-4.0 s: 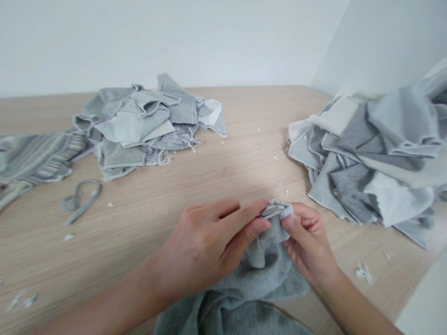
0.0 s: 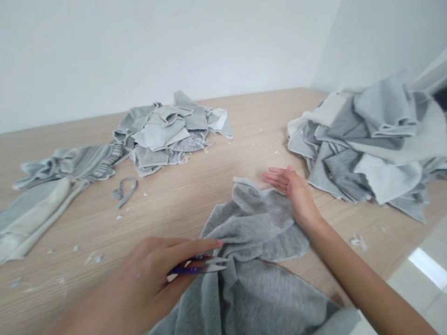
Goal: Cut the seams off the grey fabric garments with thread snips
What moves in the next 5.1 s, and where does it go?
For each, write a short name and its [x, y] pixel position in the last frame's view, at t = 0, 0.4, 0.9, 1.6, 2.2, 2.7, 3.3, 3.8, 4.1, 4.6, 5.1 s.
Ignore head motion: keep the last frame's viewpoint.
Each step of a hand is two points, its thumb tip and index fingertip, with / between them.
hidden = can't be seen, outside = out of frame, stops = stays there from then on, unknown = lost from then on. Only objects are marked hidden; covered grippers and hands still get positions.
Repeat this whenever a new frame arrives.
purple-handled thread snips: hidden [197, 254] [253, 303] [221, 240] [250, 241] [276, 245] [275, 241] [284, 242] [280, 238] [277, 244] [283, 245]
long grey fabric piece: [250, 261] [256, 253] [262, 254] [244, 272] [244, 288] [240, 273] [237, 271] [230, 267] [228, 261] [235, 244] [235, 241]
right hand: [287, 161]/[269, 171] [327, 160]/[323, 155] [318, 228]/[314, 212] [315, 209]/[307, 191] [313, 232]/[303, 208] [308, 236]/[302, 215] [338, 261]/[325, 240] [304, 253]/[303, 242] [303, 245]/[300, 238] [311, 247]/[308, 239] [313, 248]/[310, 243]

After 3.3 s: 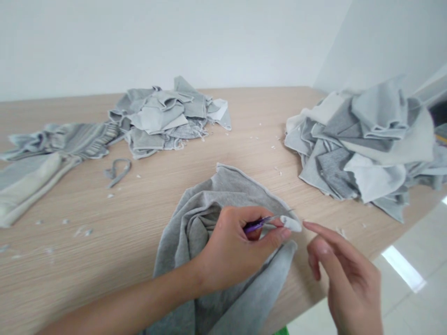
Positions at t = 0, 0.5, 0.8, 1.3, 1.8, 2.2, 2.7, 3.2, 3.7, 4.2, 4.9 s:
purple-handled thread snips: [259, 223] [268, 226] [265, 223] [261, 227] [267, 229] [268, 231] [271, 228] [273, 228] [273, 230] [269, 230] [265, 232]
long grey fabric piece: [220, 247] [214, 244] [214, 240] [222, 226] [222, 223] [219, 223] [219, 224] [219, 228] [219, 231] [217, 233] [214, 236]
left hand: [287, 230]/[282, 240] [285, 235]/[282, 246] [282, 230]/[283, 236] [269, 236]/[282, 221] [277, 235]/[281, 226] [277, 243]/[287, 224] [282, 238]/[287, 220] [282, 236]/[289, 222] [281, 238]/[289, 226] [286, 231]/[294, 230] [282, 234]/[291, 224]
right hand: [316, 246]/[307, 227] [286, 237]/[285, 225] [286, 231]/[284, 224] [292, 232]/[291, 226] [294, 233]/[293, 229] [294, 230]/[293, 228] [294, 231]/[293, 229] [294, 231]/[293, 230] [293, 231]/[292, 230] [287, 232]/[290, 230] [287, 231]/[288, 229]

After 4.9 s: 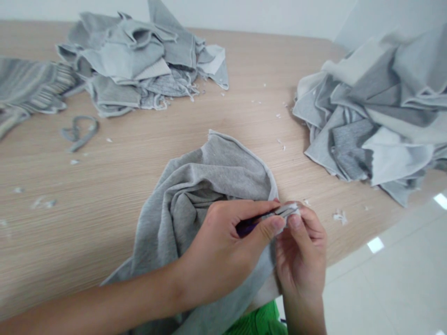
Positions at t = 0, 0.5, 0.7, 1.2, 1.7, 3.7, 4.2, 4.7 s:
purple-handled thread snips: [264, 218] [265, 214] [258, 213] [218, 222] [173, 225] outside outside outside
long grey fabric piece: [199, 219] [202, 221] [200, 218] [215, 206] [215, 218] [201, 253] [235, 230] [236, 222]
left hand: [287, 222]/[298, 210] [285, 217]/[296, 215] [280, 215]/[291, 210] [226, 226]/[233, 210] [173, 228]/[186, 211] outside unknown
right hand: [291, 217]/[292, 215] [290, 218]/[293, 213] [291, 218]/[291, 214] [282, 220]/[282, 215] [290, 216]/[283, 205] [301, 243]/[289, 225] [312, 90]/[300, 93] [278, 125]/[271, 123]

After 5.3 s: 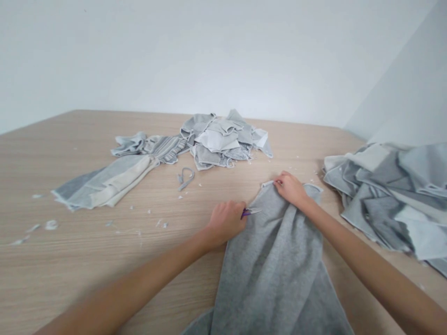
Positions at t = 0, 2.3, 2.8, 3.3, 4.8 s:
purple-handled thread snips: [249, 212] hidden hidden hidden [238, 214]
long grey fabric piece: [276, 265] hidden hidden [266, 211] [279, 219]

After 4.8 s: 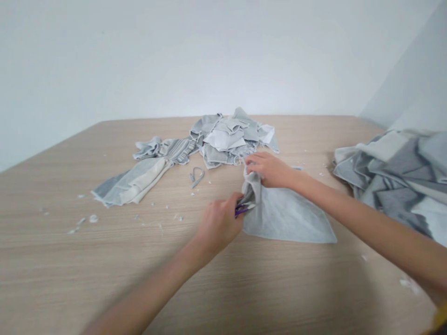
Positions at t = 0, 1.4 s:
long grey fabric piece: [283, 212] [290, 206]
left hand: [239, 213]/[243, 201] [275, 202]/[270, 199]
right hand: [257, 178]/[250, 176] [296, 199]/[304, 186]

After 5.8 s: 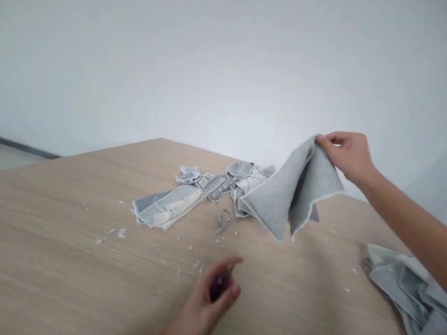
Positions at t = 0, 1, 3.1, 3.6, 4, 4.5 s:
purple-handled thread snips: [221, 282] [290, 281] [210, 188] [258, 147] [243, 235] [243, 240]
grey fabric panel with white seams: [293, 191] outside outside outside outside outside
left hand: [234, 265]/[229, 240] outside/[289, 290] [251, 209]/[236, 202] [286, 191]/[266, 187] [253, 238]/[249, 239] [253, 252]/[250, 249]
right hand: [317, 137]/[317, 143] [394, 230]/[373, 221] unknown

